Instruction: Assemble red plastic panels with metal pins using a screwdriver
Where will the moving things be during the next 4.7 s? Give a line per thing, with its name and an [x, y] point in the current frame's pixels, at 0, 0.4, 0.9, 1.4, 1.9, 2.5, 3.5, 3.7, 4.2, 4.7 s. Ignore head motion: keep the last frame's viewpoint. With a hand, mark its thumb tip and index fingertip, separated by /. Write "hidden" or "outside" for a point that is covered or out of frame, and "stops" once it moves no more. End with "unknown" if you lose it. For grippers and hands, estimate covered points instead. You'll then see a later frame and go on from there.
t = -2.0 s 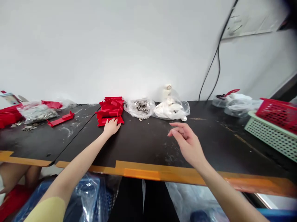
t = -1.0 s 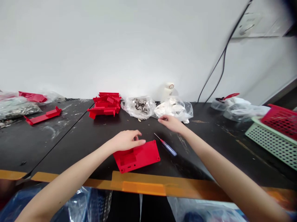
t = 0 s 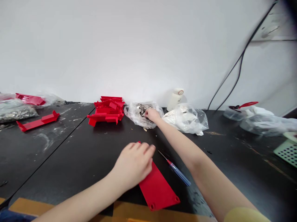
red plastic panel: [153, 182] [154, 178] [156, 175] [156, 182] [157, 184] [156, 182] stops
small metal pin: hidden hidden [158, 135] [149, 149] [147, 150] [150, 149] [147, 151] stops
left hand: [149, 159]/[152, 149] [142, 149]/[137, 155] [145, 148]/[144, 150] [143, 147]/[143, 144] [148, 152]/[147, 152] [144, 148]/[146, 145] [143, 149]/[146, 149] stops
right hand: [143, 115]/[145, 113] [145, 110]/[145, 111] [160, 133]/[160, 129] [150, 149]/[151, 147] [148, 150]/[147, 148] [153, 148]/[149, 150] [150, 150]/[146, 152] [153, 148]/[148, 148] [188, 121]/[189, 121] [179, 122]/[180, 121]

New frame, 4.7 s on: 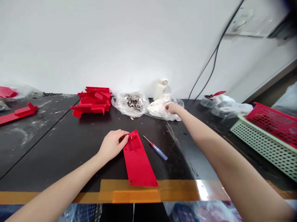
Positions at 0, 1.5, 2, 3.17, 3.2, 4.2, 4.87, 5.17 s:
red plastic panel: [139, 160] [139, 162] [139, 162] [140, 162] [140, 162] [135, 164] [130, 171] [132, 172]
purple-handled screwdriver: [156, 149] [156, 149] [156, 149] [156, 149] [156, 149] [160, 139] [118, 126] [122, 124]
small metal pin: [132, 138] [131, 139] hidden hidden hidden [120, 146] [110, 154] [114, 155]
left hand: [127, 136]/[130, 136] [121, 133]/[124, 131] [122, 134]/[125, 137] [122, 135]/[126, 137] [123, 135]/[126, 137] [116, 145]/[112, 154] [125, 198]/[112, 168] [130, 186]/[130, 172]
right hand: [163, 110]/[164, 109] [128, 134]/[126, 134] [128, 136]/[126, 138] [129, 136]/[126, 138] [129, 136]/[126, 139] [157, 139]/[158, 140] [124, 122]/[131, 117] [130, 114]/[138, 116]

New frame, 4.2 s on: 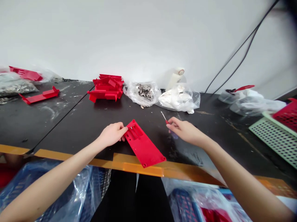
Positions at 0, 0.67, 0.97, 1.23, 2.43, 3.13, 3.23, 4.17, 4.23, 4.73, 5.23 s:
red plastic panel: [144, 144] [139, 148] [142, 149] [150, 154] [152, 154] [151, 153] [150, 152] [153, 158] stops
purple-handled screwdriver: [169, 126] [122, 106] [123, 105] [133, 109] [133, 118] [131, 117] [131, 117] [137, 114] [137, 114] [135, 116] [136, 117]
small metal pin: [131, 128] [122, 134] [126, 135] [134, 139] [134, 139] [133, 138] [133, 138] hidden hidden hidden hidden
left hand: [128, 127]/[124, 134] [134, 167]/[124, 144] [139, 159]/[139, 149] [147, 162]/[148, 153] [139, 153]/[133, 142] [137, 150]/[133, 140] [137, 149]/[133, 138] [137, 153]/[136, 139] stops
right hand: [166, 126]/[167, 128] [139, 104]/[145, 101] [145, 97]/[152, 100] [154, 97]/[153, 100] [142, 121]/[144, 128] [141, 121]/[143, 126] [140, 121]/[144, 126] [139, 112]/[147, 125] [138, 113]/[146, 126] [137, 117]/[146, 129] [138, 119]/[146, 130]

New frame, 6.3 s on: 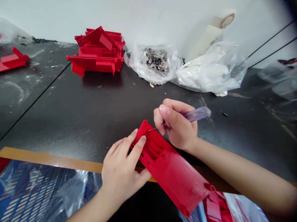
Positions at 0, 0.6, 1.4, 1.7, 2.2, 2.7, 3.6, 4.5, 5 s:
right hand: [157, 106]/[169, 129] [156, 104]/[166, 131] [159, 101]/[169, 128] [152, 112]/[166, 133] [158, 105]/[167, 132] [159, 106]/[167, 132] [158, 106]/[169, 131] [157, 104]/[165, 132] [163, 99]/[167, 127]

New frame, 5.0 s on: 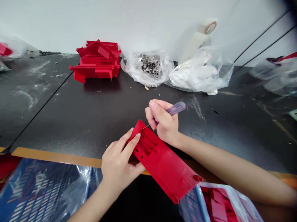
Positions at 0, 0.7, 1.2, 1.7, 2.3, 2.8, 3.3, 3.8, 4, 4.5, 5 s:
red plastic panel: [163, 162] [162, 163] [163, 163] [163, 163] [162, 163] [163, 163] [161, 164] [161, 164] [159, 156] [158, 152] [158, 152]
purple-handled screwdriver: [165, 115] [165, 116] [162, 119] [163, 115] [162, 115] [161, 116] [174, 106] [175, 108] [181, 106] [153, 117] [150, 117]
small metal pin: hidden hidden hidden hidden hidden hidden [140, 136] [140, 136] [135, 132] stops
left hand: [142, 151]/[139, 135] [140, 152]/[139, 136] [142, 151]/[139, 136] [143, 152]/[140, 136] [143, 153]/[139, 136] [143, 152]/[139, 136] [143, 155]/[134, 133] [144, 155]/[137, 138] [141, 150]/[132, 135] stops
right hand: [149, 100]/[155, 123] [149, 99]/[154, 123] [141, 107]/[153, 124] [147, 98]/[154, 121] [146, 99]/[154, 122] [143, 102]/[150, 122] [176, 73]/[163, 109] [159, 78]/[164, 110] [158, 85]/[168, 113] [135, 100]/[150, 124] [133, 101]/[145, 120]

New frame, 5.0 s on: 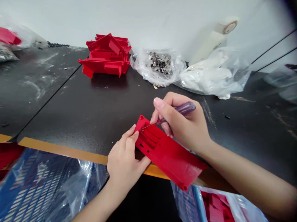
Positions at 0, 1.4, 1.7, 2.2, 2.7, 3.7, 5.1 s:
red plastic panel: [168, 154] [170, 155] [169, 155] [170, 155] [168, 155] [164, 159] [218, 173]
purple-handled screwdriver: [169, 117] [167, 116] [166, 117] [169, 117] [179, 113] [175, 136] [238, 145]
small metal pin: [142, 130] [144, 130] [144, 130] [144, 130] [144, 130] hidden [210, 178]
left hand: [147, 147]/[138, 135] [148, 146]/[140, 134] [148, 145]/[141, 133] [148, 146]/[141, 133] [150, 148]/[139, 131] [138, 129]/[138, 130] [208, 195]/[226, 212]
right hand: [152, 99]/[161, 120] [150, 99]/[162, 122] [148, 100]/[161, 124] [152, 100]/[160, 124] [167, 89]/[176, 111] [156, 135]/[170, 138] [249, 141]/[220, 137]

